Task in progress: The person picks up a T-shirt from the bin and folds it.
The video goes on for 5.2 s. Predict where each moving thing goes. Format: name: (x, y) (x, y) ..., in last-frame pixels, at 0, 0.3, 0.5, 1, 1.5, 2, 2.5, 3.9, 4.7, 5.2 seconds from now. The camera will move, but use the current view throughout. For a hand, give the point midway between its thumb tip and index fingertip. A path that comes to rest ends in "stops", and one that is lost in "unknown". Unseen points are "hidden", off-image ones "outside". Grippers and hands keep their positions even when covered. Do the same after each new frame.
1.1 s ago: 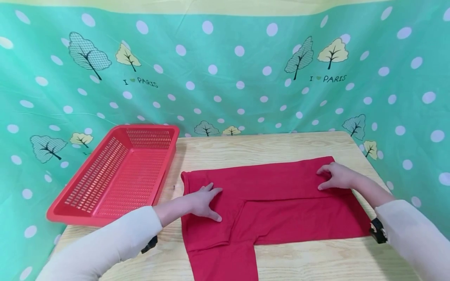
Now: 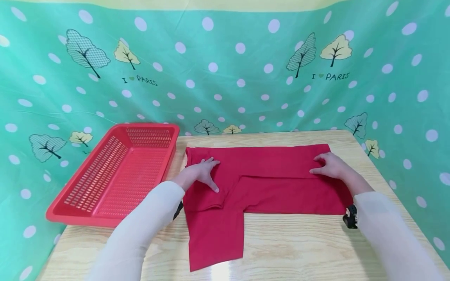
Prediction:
red T-shirt: (259, 182) (260, 177) (260, 176) (258, 176) (258, 176) (258, 176) (258, 176) (257, 168) (260, 162) (261, 161)
left hand: (216, 176) (217, 171) (217, 170) (216, 179) (202, 219) (195, 230) (195, 231) (190, 179) (193, 145) (197, 154)
right hand: (313, 167) (313, 163) (312, 162) (313, 170) (314, 193) (322, 206) (328, 210) (329, 178) (319, 150) (321, 155)

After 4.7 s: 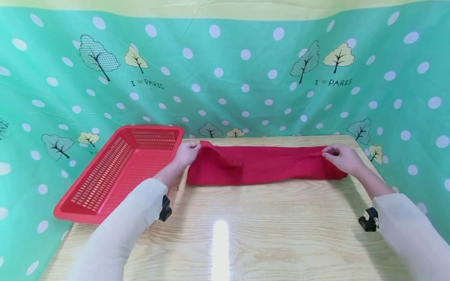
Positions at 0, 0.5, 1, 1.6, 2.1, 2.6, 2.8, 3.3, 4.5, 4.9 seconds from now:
left hand: (198, 146) (201, 156) (195, 161) (197, 164) (194, 166) (222, 157) (230, 171) (229, 171) (233, 167) (247, 167)
right hand: (322, 154) (323, 159) (341, 152) (333, 168) (339, 166) (324, 155) (298, 163) (306, 166) (336, 170) (336, 170)

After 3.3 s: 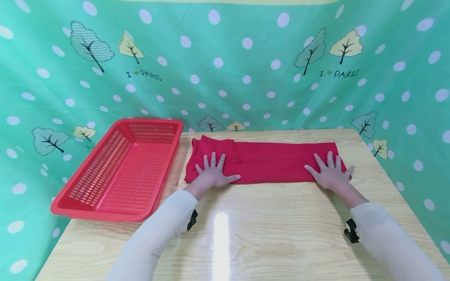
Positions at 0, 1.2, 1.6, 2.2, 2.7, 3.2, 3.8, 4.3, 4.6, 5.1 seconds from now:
red T-shirt: (265, 162) (265, 162) (265, 162) (256, 161) (252, 162) (243, 161) (246, 159) (243, 162) stops
left hand: (229, 166) (233, 163) (248, 163) (285, 159) (294, 152) (275, 143) (252, 139) (239, 151) (244, 151) (240, 150)
right hand: (309, 161) (339, 166) (340, 166) (321, 149) (297, 152) (276, 154) (276, 164) (282, 171) (282, 172) (280, 169)

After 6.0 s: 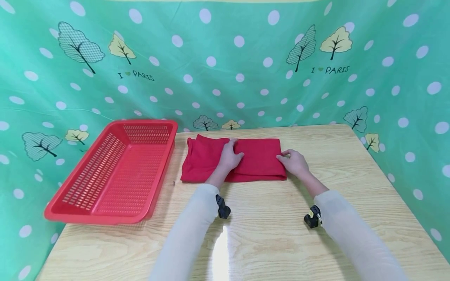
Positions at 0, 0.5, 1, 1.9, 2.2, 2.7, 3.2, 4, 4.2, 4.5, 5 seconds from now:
red T-shirt: (240, 161) (232, 159) (233, 160) (236, 161) (240, 161) (247, 161) (242, 161) (245, 162) (245, 162) (242, 162) (234, 158)
left hand: (237, 146) (252, 161) (273, 173) (274, 160) (277, 156) (286, 151) (275, 147) (252, 136) (249, 134) (239, 131) (219, 139)
right hand: (279, 155) (279, 156) (277, 149) (281, 141) (283, 135) (290, 126) (276, 120) (258, 119) (254, 119) (243, 121) (241, 131)

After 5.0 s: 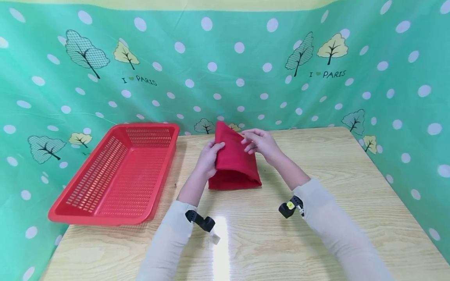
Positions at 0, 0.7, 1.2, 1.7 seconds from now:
left hand: (220, 141) (203, 160) (203, 160) (211, 158)
right hand: (241, 133) (255, 155) (247, 160) (257, 160)

